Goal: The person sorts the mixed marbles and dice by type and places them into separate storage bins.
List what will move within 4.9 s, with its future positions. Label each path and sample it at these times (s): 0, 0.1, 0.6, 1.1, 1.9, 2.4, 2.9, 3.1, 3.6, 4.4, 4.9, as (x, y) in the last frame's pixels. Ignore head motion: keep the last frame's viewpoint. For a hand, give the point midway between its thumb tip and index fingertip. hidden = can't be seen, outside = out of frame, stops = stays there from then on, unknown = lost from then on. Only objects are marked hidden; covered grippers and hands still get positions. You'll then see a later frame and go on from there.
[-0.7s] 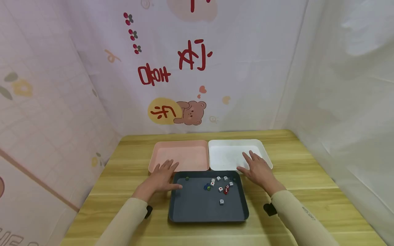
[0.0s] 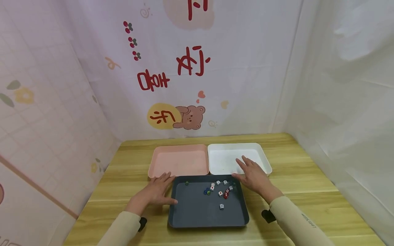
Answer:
white die: (222, 206) (222, 206) (222, 206) (222, 206) (221, 206) (218, 200) (225, 178) (230, 169) (234, 161) (227, 168) (227, 168)
right hand: (236, 168) (235, 169) (225, 181) (220, 202) (221, 208) (219, 202) (226, 180) (230, 171) (234, 162) (230, 162) (228, 162)

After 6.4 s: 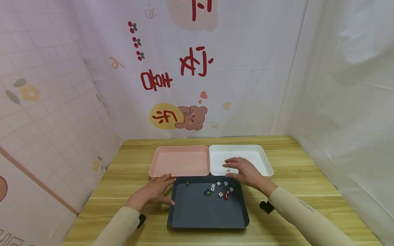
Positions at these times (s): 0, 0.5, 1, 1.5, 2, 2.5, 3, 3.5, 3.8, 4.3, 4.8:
red die: (225, 197) (225, 197) (225, 197) (225, 197) (225, 197) (225, 197) (226, 196) (225, 195) (224, 193) (226, 188) (229, 177)
right hand: (225, 172) (224, 180) (223, 187) (223, 194) (225, 198) (225, 199) (225, 198) (225, 197) (225, 195) (226, 189) (230, 179)

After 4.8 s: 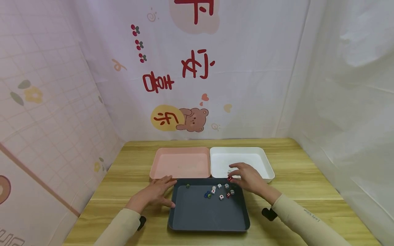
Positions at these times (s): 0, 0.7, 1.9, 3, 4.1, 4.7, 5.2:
red die: (230, 179) (236, 170) (239, 176) stops
right hand: (230, 181) (237, 173) (234, 170) (231, 172) (223, 186) (221, 196) (221, 199)

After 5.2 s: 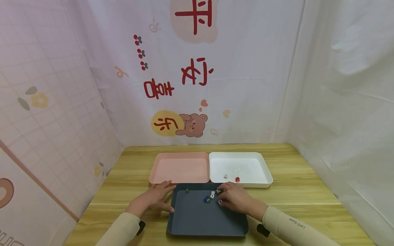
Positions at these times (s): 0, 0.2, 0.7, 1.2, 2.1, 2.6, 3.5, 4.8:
white die: (220, 202) (220, 201) (219, 202) (220, 192) (230, 172) (233, 167) (239, 160) hidden
right hand: (219, 203) (219, 204) (219, 203) (221, 193) (231, 174) (234, 169) (239, 161) (235, 165)

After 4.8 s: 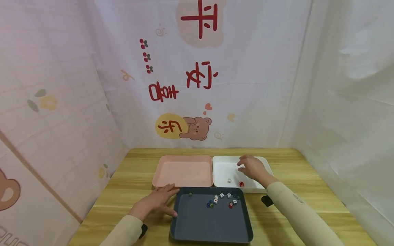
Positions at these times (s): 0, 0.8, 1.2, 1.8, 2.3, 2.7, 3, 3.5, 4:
right hand: (239, 169) (237, 173) (231, 175) (218, 177) (210, 187) (207, 194) (207, 197) (207, 203) (206, 206)

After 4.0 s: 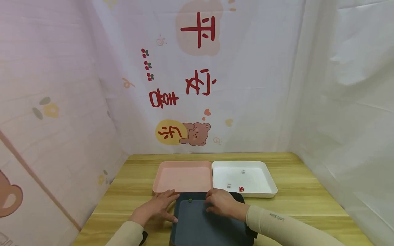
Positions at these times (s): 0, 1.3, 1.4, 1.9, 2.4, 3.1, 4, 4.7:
blue glass marble: hidden hidden hidden (206, 190) (207, 179) (208, 190) hidden hidden
right hand: (206, 209) (207, 211) (206, 208) (205, 191) (206, 180) (207, 180) (212, 186) (219, 192)

